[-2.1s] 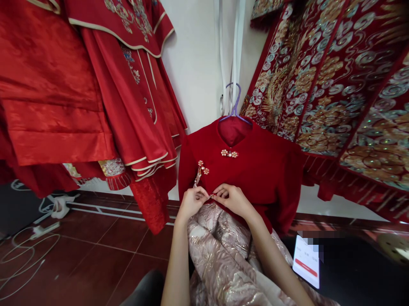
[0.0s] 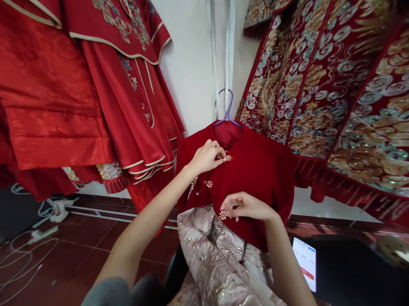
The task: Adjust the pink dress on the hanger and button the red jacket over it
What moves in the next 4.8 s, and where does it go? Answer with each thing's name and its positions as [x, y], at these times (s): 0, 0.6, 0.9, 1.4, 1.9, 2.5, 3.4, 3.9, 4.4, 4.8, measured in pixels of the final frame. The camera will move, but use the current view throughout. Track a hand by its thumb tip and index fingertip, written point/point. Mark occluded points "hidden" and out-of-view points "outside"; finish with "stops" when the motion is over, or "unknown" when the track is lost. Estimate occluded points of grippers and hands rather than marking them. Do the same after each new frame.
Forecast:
red cropped jacket with gold clasps: [236, 176] [235, 176] [233, 185] [233, 143] [279, 211] [184, 189] stops
pink brocade dress: [217, 253] [217, 253] [217, 253] [217, 253] [217, 253] [227, 223] [227, 224] [228, 225] [226, 226] [225, 226]
left hand: [226, 160]/[226, 159] [229, 158]/[229, 156] [200, 147]/[203, 130] [179, 141]/[180, 139] [187, 182]/[189, 175] [192, 137]/[192, 144] [192, 141]/[197, 146] [193, 141]/[196, 146] [210, 151]/[214, 158] [188, 156]/[189, 159]
right hand: [226, 216]/[221, 212] [243, 164]/[243, 159] [235, 154]/[258, 132] [289, 145]/[284, 146] [274, 186]/[268, 177] [278, 140]/[277, 141] [295, 171]/[293, 173] unknown

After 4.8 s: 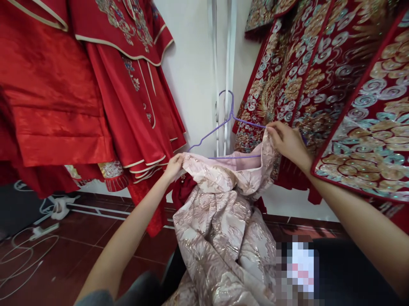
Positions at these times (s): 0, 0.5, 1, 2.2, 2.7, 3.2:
red cropped jacket with gold clasps: [183, 189] [183, 189] [183, 189] [186, 188] [190, 184] [289, 207]
left hand: [188, 156]/[189, 159] [184, 156]/[185, 159] [182, 154]/[185, 155] [187, 189]/[194, 170] [183, 197]/[189, 171] [173, 180]/[179, 171]

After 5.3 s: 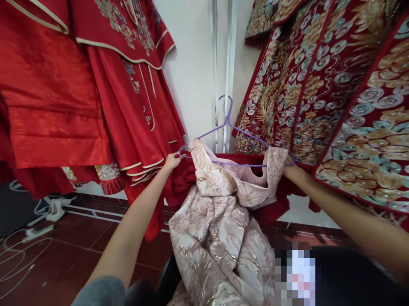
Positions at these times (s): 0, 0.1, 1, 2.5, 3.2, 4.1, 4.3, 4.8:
red cropped jacket with gold clasps: [242, 160] [242, 160] [236, 150] [238, 189] [235, 186] stops
left hand: [187, 156]/[184, 159] [185, 157]/[181, 161] [188, 153]/[184, 150] [216, 165]/[217, 160] [214, 165]/[216, 162] [219, 165]/[219, 164] stops

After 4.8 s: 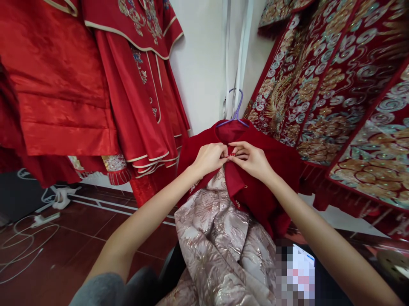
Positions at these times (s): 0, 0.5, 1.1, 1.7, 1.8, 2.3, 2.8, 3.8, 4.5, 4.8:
red cropped jacket with gold clasps: [242, 178] [243, 181] [243, 167] [242, 168] [241, 169] [238, 170] stops
left hand: [227, 158]/[226, 158] [225, 160]/[229, 159] [227, 173]/[230, 168] [216, 173]/[224, 167] [211, 174]/[217, 167] [194, 173]/[194, 168] [199, 173]/[198, 167] [201, 174]/[198, 166] [197, 172]/[196, 169] [198, 173]/[196, 169]
right hand: [230, 157]/[229, 146] [230, 159]/[228, 146] [239, 191]/[246, 179] [203, 167]/[204, 154] [200, 164]/[200, 156] [206, 172]/[206, 169] [207, 173]/[204, 170] [206, 174]/[205, 169] [312, 268]/[312, 271] [284, 221]/[285, 230]

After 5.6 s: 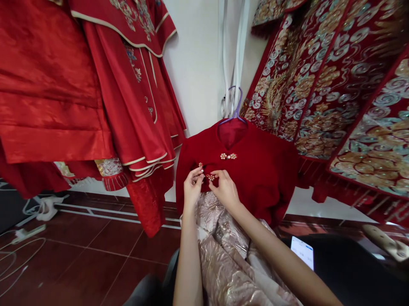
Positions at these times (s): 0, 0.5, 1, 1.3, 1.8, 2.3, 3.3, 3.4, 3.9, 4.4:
left hand: [204, 175]/[202, 169] [203, 173]/[202, 168] [204, 171]/[203, 167] [204, 172]/[203, 169] [196, 188]/[199, 187] [203, 192]/[199, 190] [202, 185]/[186, 170] [203, 184]/[188, 170] [201, 186]/[183, 170] [203, 182]/[193, 173]
right hand: [213, 181]/[212, 174] [208, 173]/[206, 169] [208, 169]/[206, 166] [209, 169]/[205, 166] [227, 183]/[223, 184] [226, 200]/[224, 196] [229, 192]/[227, 187] [230, 192]/[226, 189] [228, 196]/[226, 194] [225, 201]/[222, 201]

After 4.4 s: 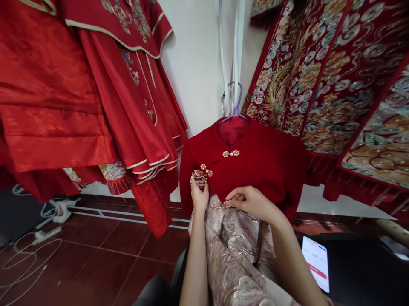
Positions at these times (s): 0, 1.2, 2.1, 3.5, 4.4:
left hand: [206, 182]/[195, 173] [206, 191]/[200, 186] [209, 190]/[206, 186] [208, 189]/[207, 186] [209, 187]/[206, 182]
right hand: [228, 202]/[225, 202] [211, 187]/[209, 186] [212, 187]/[210, 186] stops

